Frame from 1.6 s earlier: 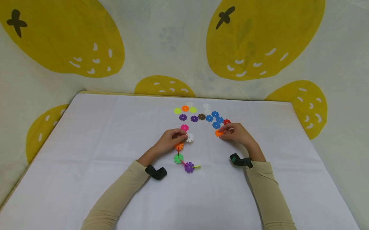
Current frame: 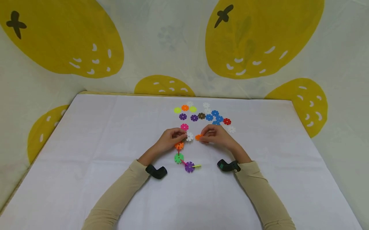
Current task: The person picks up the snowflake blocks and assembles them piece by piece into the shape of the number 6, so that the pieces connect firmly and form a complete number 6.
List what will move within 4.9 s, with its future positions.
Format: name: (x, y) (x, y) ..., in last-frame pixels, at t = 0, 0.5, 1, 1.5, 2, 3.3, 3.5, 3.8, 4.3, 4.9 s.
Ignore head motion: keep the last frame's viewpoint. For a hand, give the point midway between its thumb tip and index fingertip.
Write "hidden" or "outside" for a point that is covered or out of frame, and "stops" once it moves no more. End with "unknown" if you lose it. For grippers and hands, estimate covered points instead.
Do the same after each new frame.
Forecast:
blue snowflake block: (216, 123) (216, 123) (216, 123) (216, 123) (216, 123) (216, 123) (216, 124) (215, 126) (211, 129) (202, 133)
right hand: (205, 138) (201, 138) (200, 139) (199, 137) (204, 133) (220, 125) (220, 125) (219, 126) (217, 126) (207, 130)

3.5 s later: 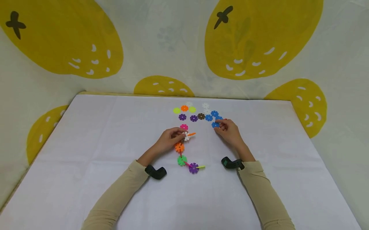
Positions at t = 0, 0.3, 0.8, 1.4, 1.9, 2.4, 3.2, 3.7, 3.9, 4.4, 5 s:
multicolored snowflake block chain: (180, 148) (180, 148) (180, 148) (179, 148) (180, 148) (179, 148) (177, 149) (178, 151) (175, 154) (174, 159) (174, 160)
orange snowflake block: (192, 135) (192, 135) (192, 135) (192, 136) (192, 136) (191, 136) (190, 137) (187, 137) (184, 139) (183, 142) (183, 142)
blue snowflake block: (216, 125) (215, 126) (211, 129) (201, 133) (199, 132) (197, 134) (196, 135) (193, 133) (190, 137) (189, 140) (188, 140)
right hand: (220, 126) (219, 127) (217, 127) (207, 130) (204, 130) (203, 132) (201, 133) (199, 131) (196, 134) (194, 132) (190, 127)

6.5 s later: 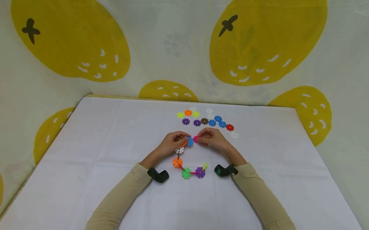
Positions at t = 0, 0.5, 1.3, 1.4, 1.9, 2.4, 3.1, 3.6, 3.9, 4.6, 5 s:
right hand: (201, 138) (201, 139) (200, 142) (200, 142) (199, 143) (199, 141) (204, 137) (222, 136) (232, 135) (241, 134) (241, 136)

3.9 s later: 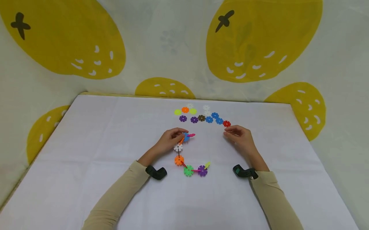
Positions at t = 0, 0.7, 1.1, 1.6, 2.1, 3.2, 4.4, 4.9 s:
white snowflake block: (231, 132) (231, 132) (230, 132) (222, 136) (210, 138) (199, 137) (196, 135) (192, 138)
right hand: (229, 132) (237, 131) (238, 132) (228, 132) (215, 135) (204, 135) (204, 135) (218, 131)

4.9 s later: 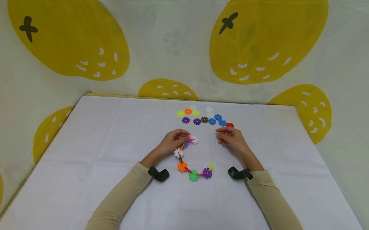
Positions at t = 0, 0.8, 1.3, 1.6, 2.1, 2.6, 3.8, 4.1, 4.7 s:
orange snowflake block: (182, 147) (179, 152) (178, 152) (178, 152) (177, 153) (178, 154) (176, 156) (177, 155) (179, 156)
blue snowflake block: (186, 144) (182, 149) (180, 147) (180, 147) stops
pink snowflake block: (190, 141) (187, 144) (185, 142) stops
red snowflake block: (229, 125) (230, 126) (229, 129) (225, 130) (212, 133) (203, 140) (195, 142) (195, 141) (195, 139)
right hand: (221, 133) (234, 126) (234, 129) (230, 129) (218, 135) (209, 141) (200, 145) (199, 144) (205, 142)

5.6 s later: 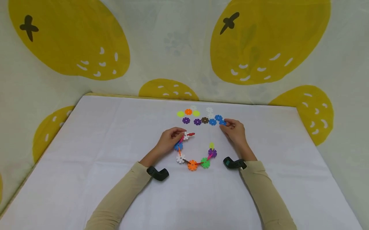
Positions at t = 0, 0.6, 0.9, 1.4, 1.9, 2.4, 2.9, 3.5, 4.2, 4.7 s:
multicolored snowflake block chain: (193, 165) (193, 166) (193, 166) (193, 166) (193, 167) (193, 167) (193, 167) (197, 172) (199, 175) (199, 174)
orange snowflake block: (179, 153) (179, 153) (179, 154) (180, 154) (180, 154) (180, 154) (180, 155) (180, 163) (181, 167) (181, 167)
blue snowflake block: (179, 146) (179, 147) (179, 147) (179, 147) (180, 147) (179, 147) (179, 148) (178, 156) (178, 160) (178, 160)
pink snowflake block: (182, 140) (182, 140) (182, 140) (183, 140) (183, 141) (183, 141) (182, 142) (179, 149) (179, 154) (179, 153)
white snowflake block: (186, 136) (186, 136) (186, 137) (187, 137) (187, 137) (187, 137) (186, 138) (183, 145) (182, 148) (181, 147)
red snowflake block: (191, 134) (191, 135) (192, 135) (192, 135) (193, 136) (193, 136) (192, 137) (187, 141) stops
blue snowflake block: (223, 123) (221, 127) (217, 129) (205, 131) (200, 134) (199, 135) (197, 135) (193, 138) stops
left hand: (188, 133) (189, 134) (189, 133) (189, 134) (189, 134) (189, 134) (190, 135) (193, 138) stops
right hand: (227, 123) (226, 126) (222, 126) (211, 128) (206, 131) (205, 133) (203, 133) (198, 136) (215, 126) (217, 122)

